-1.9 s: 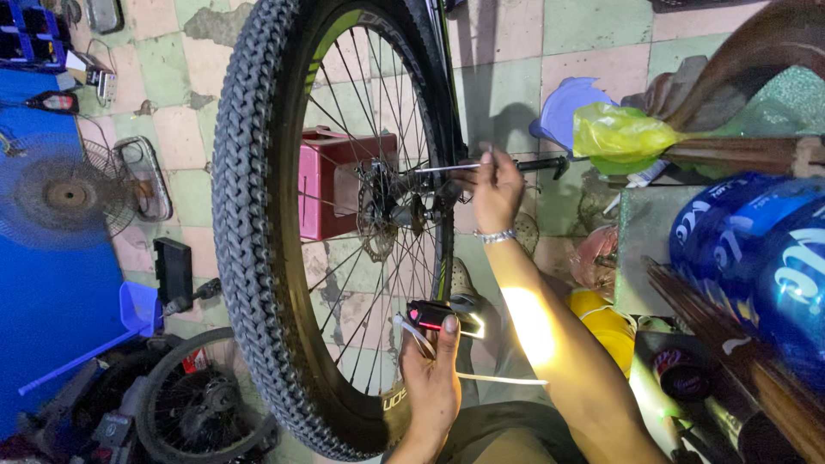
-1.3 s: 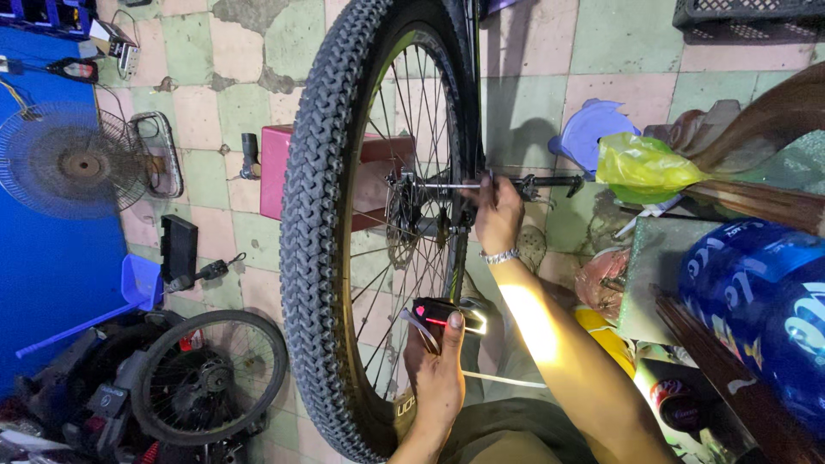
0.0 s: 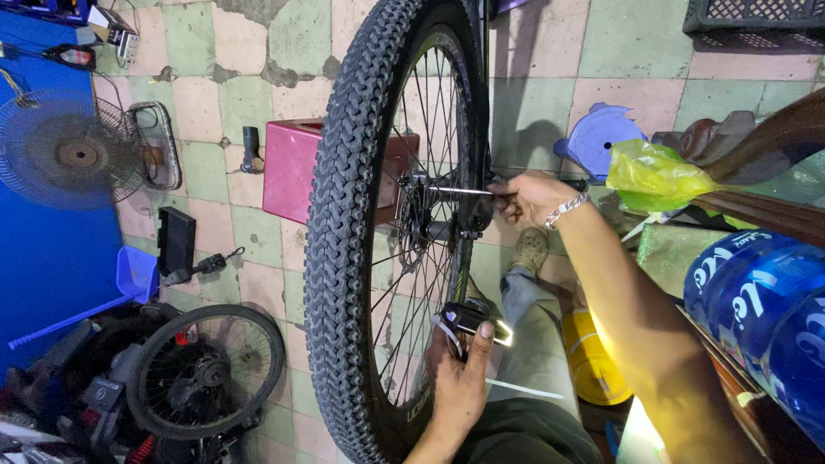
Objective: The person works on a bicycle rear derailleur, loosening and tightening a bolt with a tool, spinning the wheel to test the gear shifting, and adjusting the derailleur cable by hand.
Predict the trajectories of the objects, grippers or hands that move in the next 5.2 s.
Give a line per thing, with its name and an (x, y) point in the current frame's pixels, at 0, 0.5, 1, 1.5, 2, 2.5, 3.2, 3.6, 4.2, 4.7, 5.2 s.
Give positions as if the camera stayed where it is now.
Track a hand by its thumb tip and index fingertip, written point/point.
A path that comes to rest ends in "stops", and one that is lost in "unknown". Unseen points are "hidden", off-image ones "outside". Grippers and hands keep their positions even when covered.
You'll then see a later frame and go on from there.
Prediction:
silver hex key: (462, 191) (460, 189) (467, 194) (499, 184) (452, 278) hidden hidden hidden (433, 392) (449, 436) hidden
black bike light: (476, 324) (472, 325) (462, 327) (469, 341) outside outside outside outside outside outside outside
white zip ties: (500, 384) (496, 386) (490, 386) (493, 399) outside outside outside outside outside outside outside
bicycle wheel with knobby tire and green decals: (400, 219) (400, 219) (400, 219) (400, 219) (403, 257) (363, 345) (363, 345) (363, 345) (387, 309) (418, 273) (421, 256)
left hand: (487, 326)/(478, 333) (485, 331)/(475, 330) (475, 331)/(467, 329) (481, 342)/(473, 344) outside outside outside outside outside outside outside
right hand: (492, 186)/(494, 196) (495, 197)/(490, 192) (490, 204)/(477, 206) (520, 198)/(510, 193) (343, 318)/(409, 276) (452, 427)/(457, 400) (465, 416)/(466, 405) (472, 411)/(472, 400) (367, 408)/(414, 377) (376, 457)/(418, 458) (463, 414)/(471, 413)

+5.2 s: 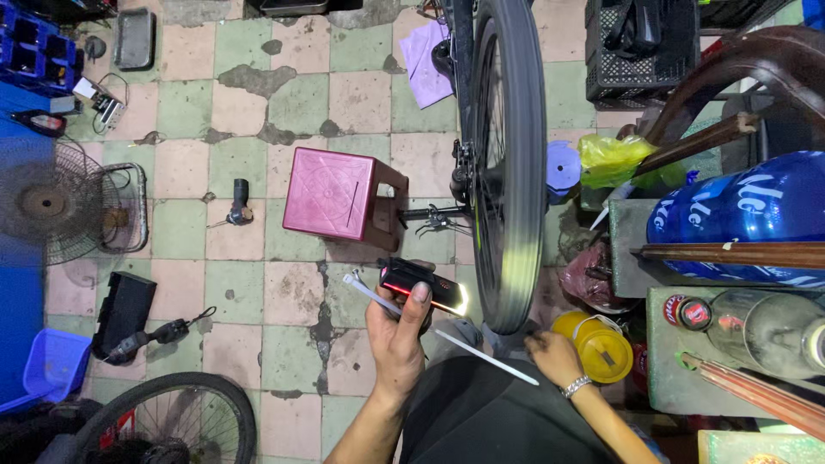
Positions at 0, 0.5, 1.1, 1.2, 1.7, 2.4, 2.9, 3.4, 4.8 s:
silver hex key: hidden hidden (570, 302) (553, 291) (579, 293) hidden hidden hidden (399, 326)
black bike light: (424, 285) (435, 290) (512, 325) (524, 338) (538, 354) (624, 260) (625, 223) (636, 224) (636, 224)
white zip ties: (442, 334) (452, 340) (487, 319) (501, 338) (502, 412) (587, 259) hidden hidden (372, 307)
left hand: (420, 288)/(422, 280) (433, 295)/(435, 282) (545, 341)/(514, 318) (551, 363)/(521, 328) (543, 382)/(534, 348) (616, 266)/(612, 268) (639, 231)/(619, 231) (627, 231)/(611, 233) (371, 323)/(381, 311)
right hand: (528, 339)/(532, 342) (536, 348)/(535, 346) (539, 368)/(548, 321) (536, 365)/(541, 327) (549, 361)/(555, 334) (638, 370)/(640, 355) (637, 383)/(637, 380) (622, 387)/(624, 388) (391, 316)/(383, 313)

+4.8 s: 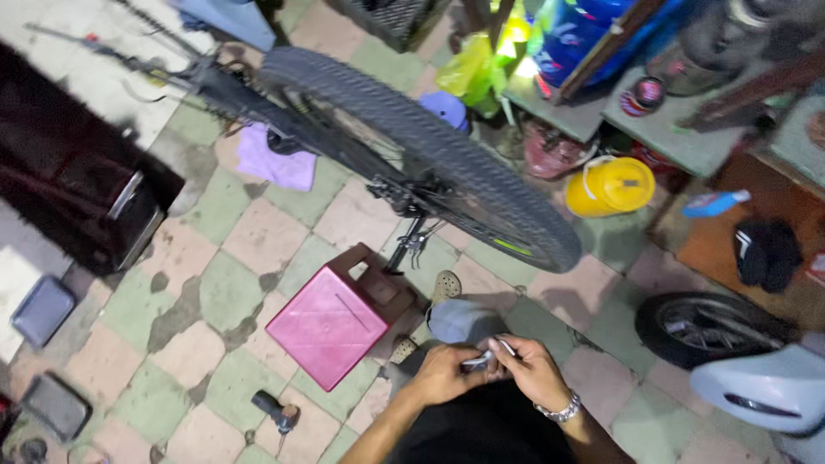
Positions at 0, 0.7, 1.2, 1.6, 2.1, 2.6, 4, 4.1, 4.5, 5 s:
silver hex key: (507, 348) hidden hidden hidden hidden hidden hidden hidden hidden (423, 340)
black bike light: (535, 80) (540, 64) (508, 96) (548, 105) (559, 111) (556, 115) (530, 86) stops
white zip ties: (474, 362) hidden hidden (571, 276) (570, 270) (569, 267) (528, 307) (525, 310) (446, 337) (405, 397)
left hand: (490, 375)/(483, 356) (560, 278)/(553, 283) (556, 283)/(552, 282) (574, 277)/(567, 269) (572, 271)/(553, 255) (573, 268)/(552, 260) (541, 316)/(535, 332) (536, 321)/(531, 337) (454, 338)/(456, 361) (391, 358)/(392, 356)
right hand: (493, 349)/(484, 354) (530, 97)/(549, 75) (508, 106)/(518, 93) (560, 103)/(542, 105) (574, 103)/(552, 110) (572, 109)/(544, 108) (541, 81)/(529, 89) (546, 83)/(534, 94) (590, 199)/(579, 194) (416, 319)/(410, 325)

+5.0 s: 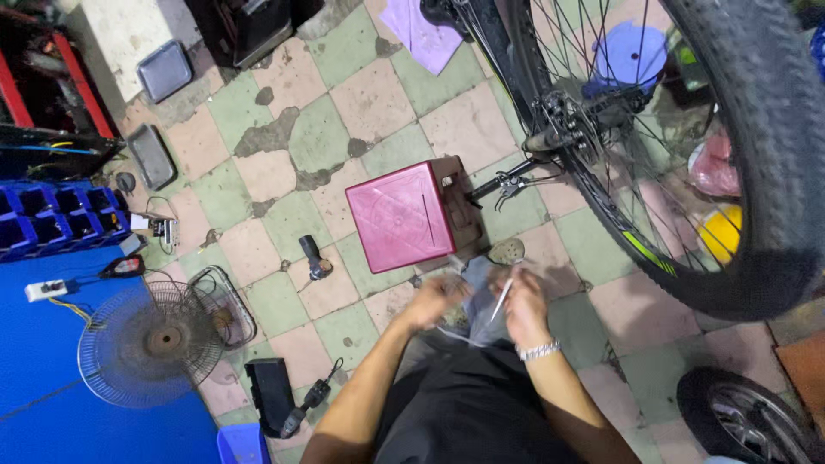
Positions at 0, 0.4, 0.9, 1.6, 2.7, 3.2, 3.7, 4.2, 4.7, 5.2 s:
silver hex key: (503, 296) (526, 291) (475, 188) (453, 190) hidden hidden hidden hidden hidden (492, 107)
white zip ties: (458, 336) (445, 233) (445, 149) (440, 48) hidden hidden hidden hidden hidden hidden
pink plastic stool: (407, 215) (407, 225) (433, 232) (438, 194) (456, 180) stops
left hand: (464, 295)/(465, 293) (436, 203)/(424, 207) (420, 108)/(425, 116) (428, 51)/(427, 57) (487, 135)/(498, 119) (501, 89)/(511, 79) (509, 82)/(531, 79) (515, 84)/(536, 82) (529, 89)/(524, 81) (528, 76)/(520, 91)
right hand: (507, 272)/(497, 275) (530, 269)/(520, 276) (470, 187)/(465, 197) (446, 189)/(459, 195) (511, 127)/(511, 123) (517, 121)/(535, 117) (541, 110)/(540, 106) stops

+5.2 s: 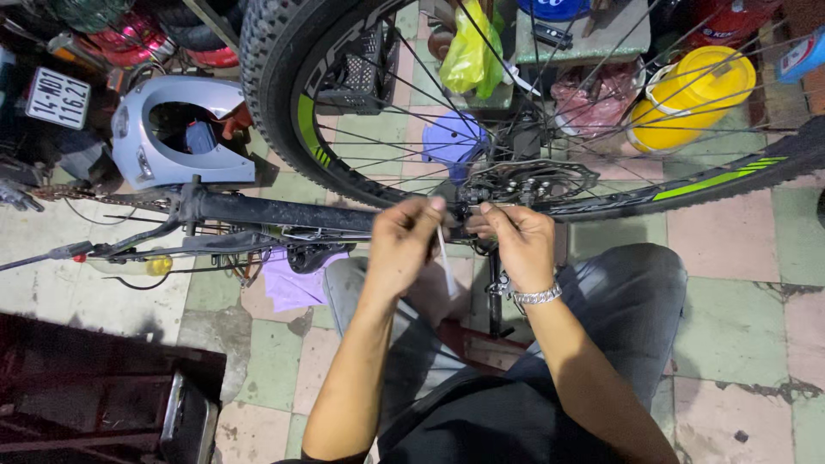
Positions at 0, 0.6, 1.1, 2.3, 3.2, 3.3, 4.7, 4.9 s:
silver hex key: (445, 262) (424, 197) (442, 199) (437, 203) (435, 198) (434, 195) (441, 216) (439, 216)
left hand: (439, 203)/(447, 221) (398, 194)/(395, 171) (429, 186)/(436, 167) (388, 157)/(406, 199) (387, 176)/(415, 164) (400, 180)/(416, 164) (464, 217)/(453, 202) (462, 217)/(450, 203)

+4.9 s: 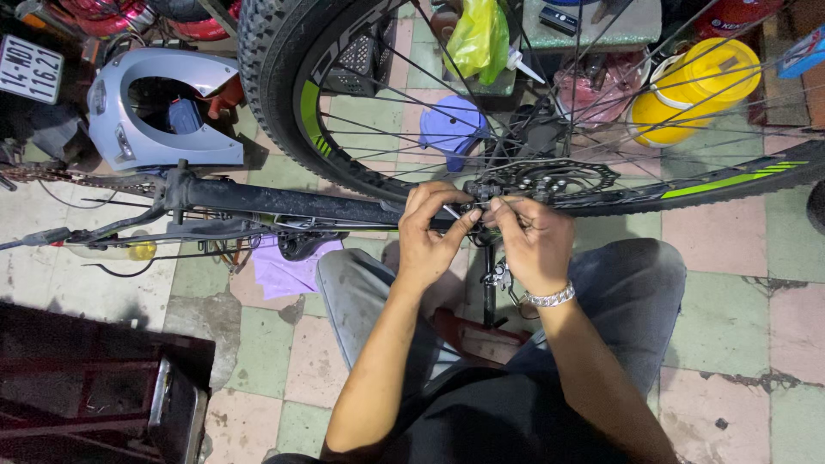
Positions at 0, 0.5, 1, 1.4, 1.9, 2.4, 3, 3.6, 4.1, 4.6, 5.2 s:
silver hex key: (452, 213) (450, 213) (442, 211) (434, 198) (424, 197) (424, 189) (440, 198) (437, 191) (440, 199) (444, 200) (431, 195)
left hand: (477, 215)/(465, 199) (473, 216)/(463, 200) (470, 220)/(455, 198) (418, 198)/(412, 187) (395, 185)/(398, 174) (432, 182)/(409, 159) (412, 193)/(424, 181) (408, 179)/(398, 156) (410, 185)/(426, 190) (414, 171)/(413, 160) (378, 192)/(403, 178)

